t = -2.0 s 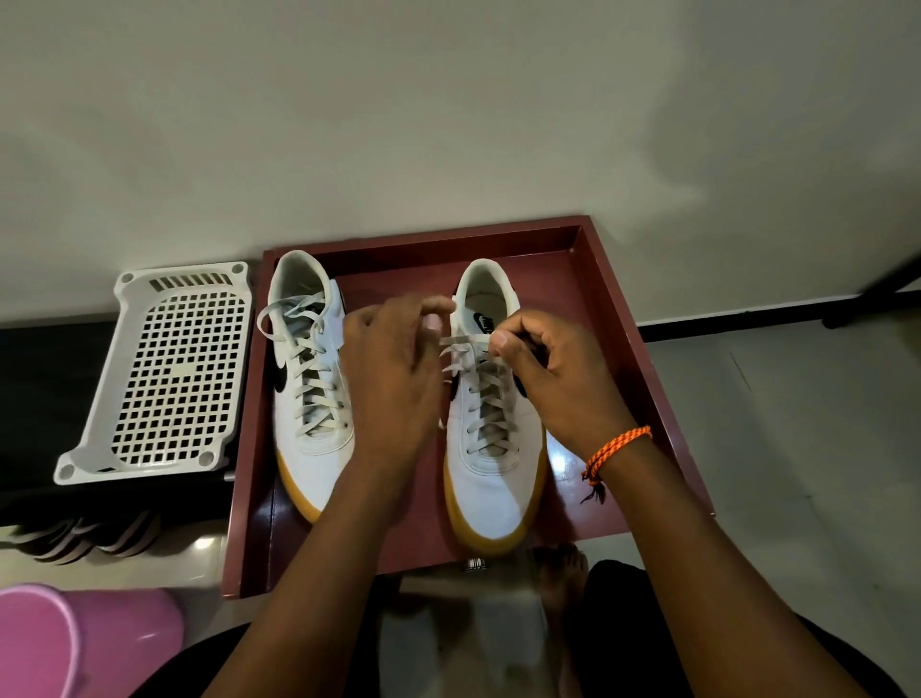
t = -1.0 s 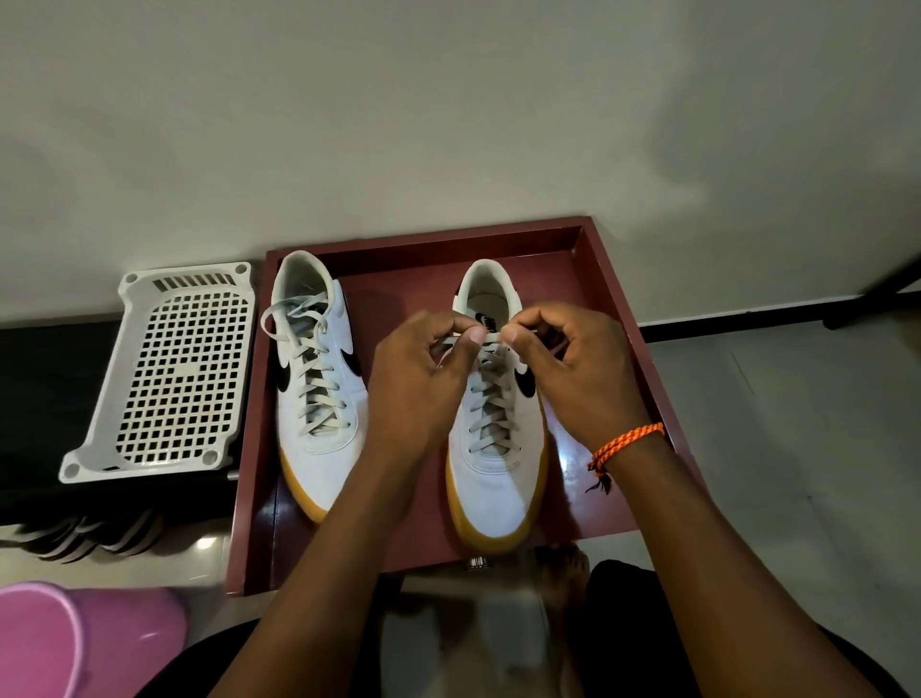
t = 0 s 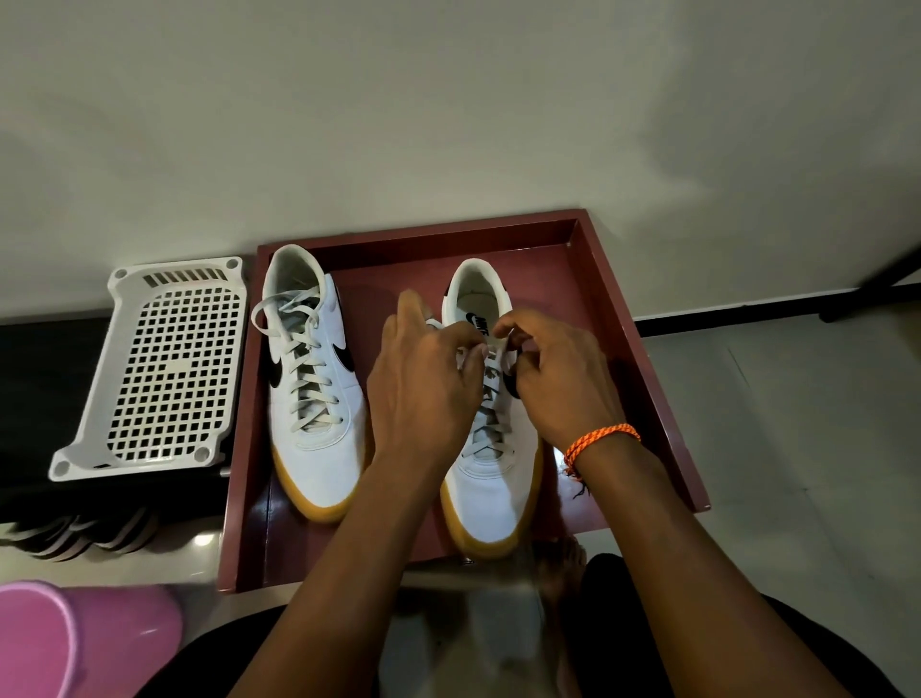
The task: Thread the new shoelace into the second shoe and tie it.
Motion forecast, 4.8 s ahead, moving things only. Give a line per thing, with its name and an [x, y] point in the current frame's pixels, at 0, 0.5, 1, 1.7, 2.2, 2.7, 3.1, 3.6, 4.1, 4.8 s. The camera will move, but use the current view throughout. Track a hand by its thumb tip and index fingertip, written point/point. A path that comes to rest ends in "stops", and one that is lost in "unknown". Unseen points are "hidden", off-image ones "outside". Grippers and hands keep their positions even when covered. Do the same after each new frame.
left hand: [478, 338]/[472, 330] [486, 339]/[485, 334] [497, 358]/[498, 343] [505, 361]/[484, 335] [497, 366]/[479, 335] [504, 365]/[481, 336] [495, 365]/[476, 332] [501, 365]/[477, 340] [496, 370]/[449, 335] [450, 313]/[464, 352]
right hand: [527, 346]/[501, 329] [521, 352]/[507, 325] [511, 351]/[502, 343] [577, 278]/[570, 282] [511, 347]/[502, 360] [552, 306]/[538, 320] [506, 344]/[504, 367] [530, 301]/[519, 326] [530, 338]/[511, 336] [522, 331]/[514, 349]

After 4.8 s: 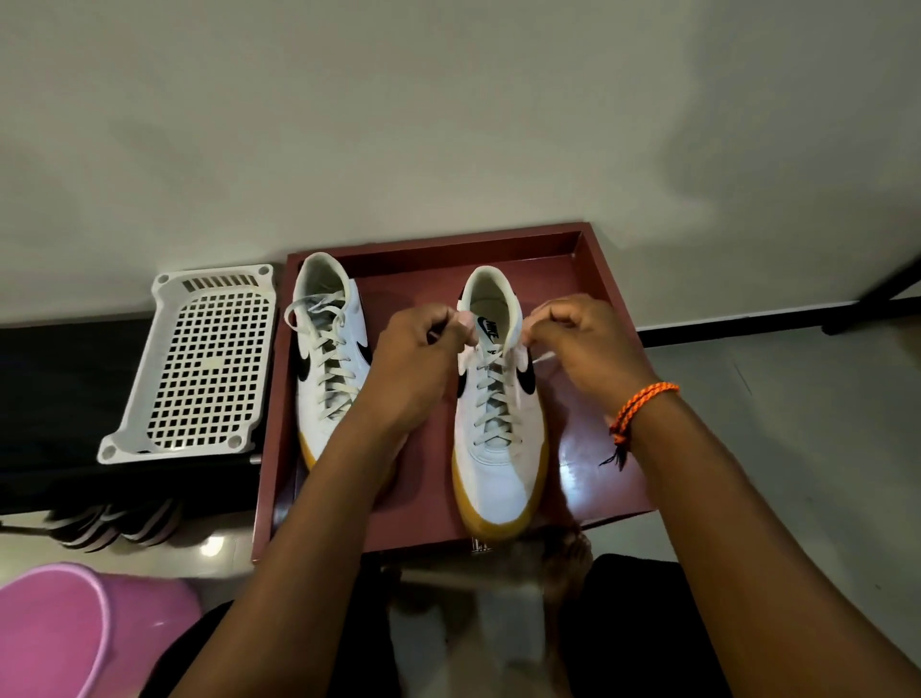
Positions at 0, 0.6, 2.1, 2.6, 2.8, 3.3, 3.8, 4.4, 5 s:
white shoelace: [494, 360] [530, 324] [515, 365] [499, 363] [500, 366] [501, 365] [494, 367] [508, 347] [551, 309]
left hand: [464, 310]/[476, 345] [534, 199]/[553, 203] [446, 310]/[500, 284] [510, 358]/[494, 333] [515, 356]/[495, 335] [512, 361]/[490, 330] [469, 342]/[457, 358] [485, 259]/[513, 296] [559, 49]/[592, 117]
right hand: [530, 328]/[522, 343] [597, 179]/[577, 208] [596, 316]/[554, 325] [523, 343]/[519, 351] [523, 345]/[517, 354] [525, 354]/[517, 364] [521, 346]/[508, 358] [549, 272]/[533, 292] [612, 184]/[568, 157]

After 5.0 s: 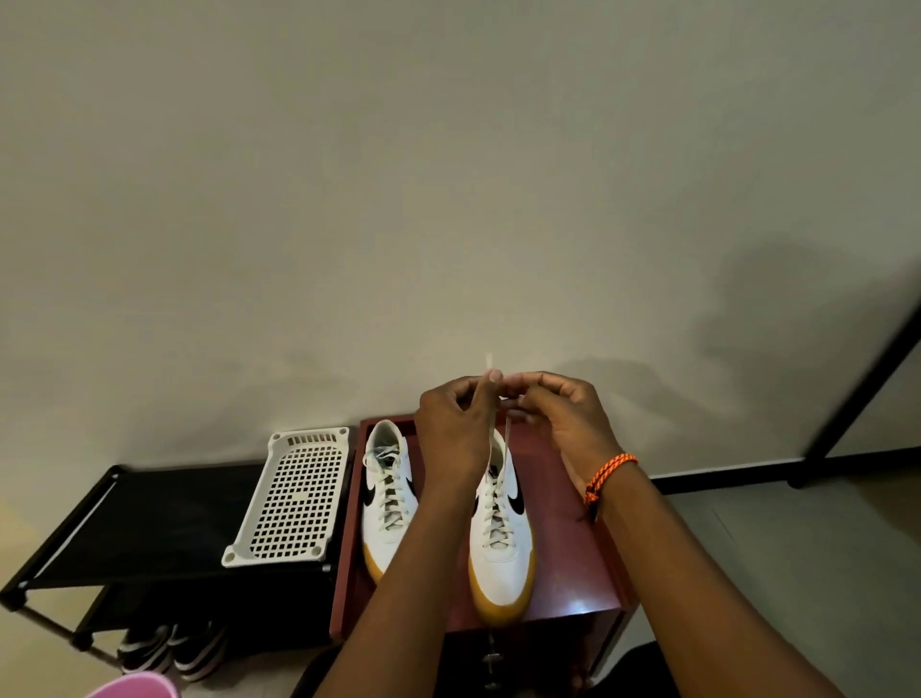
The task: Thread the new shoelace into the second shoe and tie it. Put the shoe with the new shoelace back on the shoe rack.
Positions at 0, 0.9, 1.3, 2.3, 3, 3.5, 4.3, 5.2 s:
white sneaker with gum sole and tied bow: [389, 498] [389, 498] [389, 498] [389, 498] [389, 498] [389, 498] [389, 498] [414, 487]
white shoelace: [502, 443] [496, 420] [496, 417] [489, 495] [491, 472] [489, 434] [497, 477] [488, 510]
left hand: [495, 369]/[508, 383] [488, 359]/[488, 352] [494, 357]/[493, 353] [463, 466]/[472, 483] [491, 448]/[494, 452] [485, 390]/[489, 388] [483, 445]/[491, 447] [490, 458]/[473, 468]
right hand: [523, 399]/[505, 391] [501, 369]/[512, 358] [502, 358]/[509, 349] [512, 465]/[507, 496] [504, 455]/[499, 473] [504, 397]/[497, 398] [504, 443]/[495, 441] [503, 454]/[505, 435]

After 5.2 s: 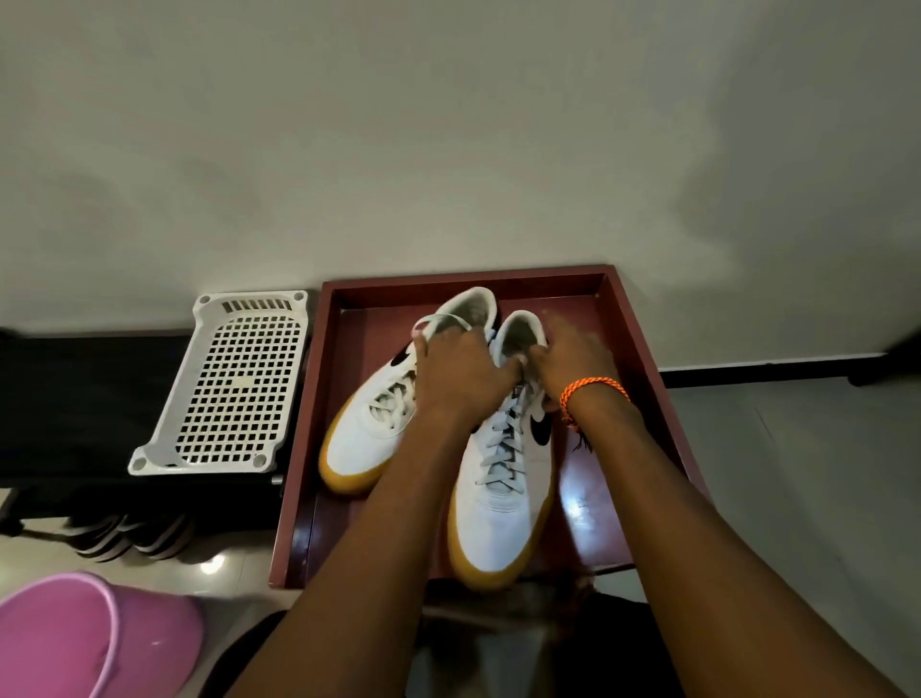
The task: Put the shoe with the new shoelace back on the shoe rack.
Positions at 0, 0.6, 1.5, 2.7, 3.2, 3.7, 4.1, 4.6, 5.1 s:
white sneaker with gum sole and black swoosh: [504, 446] [442, 469] [441, 456] outside [34, 651] [186, 527] [211, 515] [191, 505] [188, 504]
white sneaker with gum sole and tied bow: [397, 394] [506, 397] [521, 432] [10, 525] [75, 585] [223, 516] [232, 502] [209, 504] [212, 506]
white shoelace: [508, 425] [434, 437] [431, 431] outside [10, 629] hidden hidden hidden hidden
left hand: [516, 352]/[487, 363] [556, 448]/[562, 443] [465, 521]/[418, 505] outside outside [157, 541]/[170, 503] [175, 512]/[181, 490] [167, 506]/[168, 495] [181, 537]/[161, 492]
right hand: [535, 346]/[539, 318] [608, 403]/[604, 378] [565, 474]/[546, 427] [150, 537]/[115, 491] [167, 589]/[156, 560] [238, 525]/[245, 511] [254, 507]/[259, 512] [222, 500]/[240, 501] [237, 520]/[230, 505]

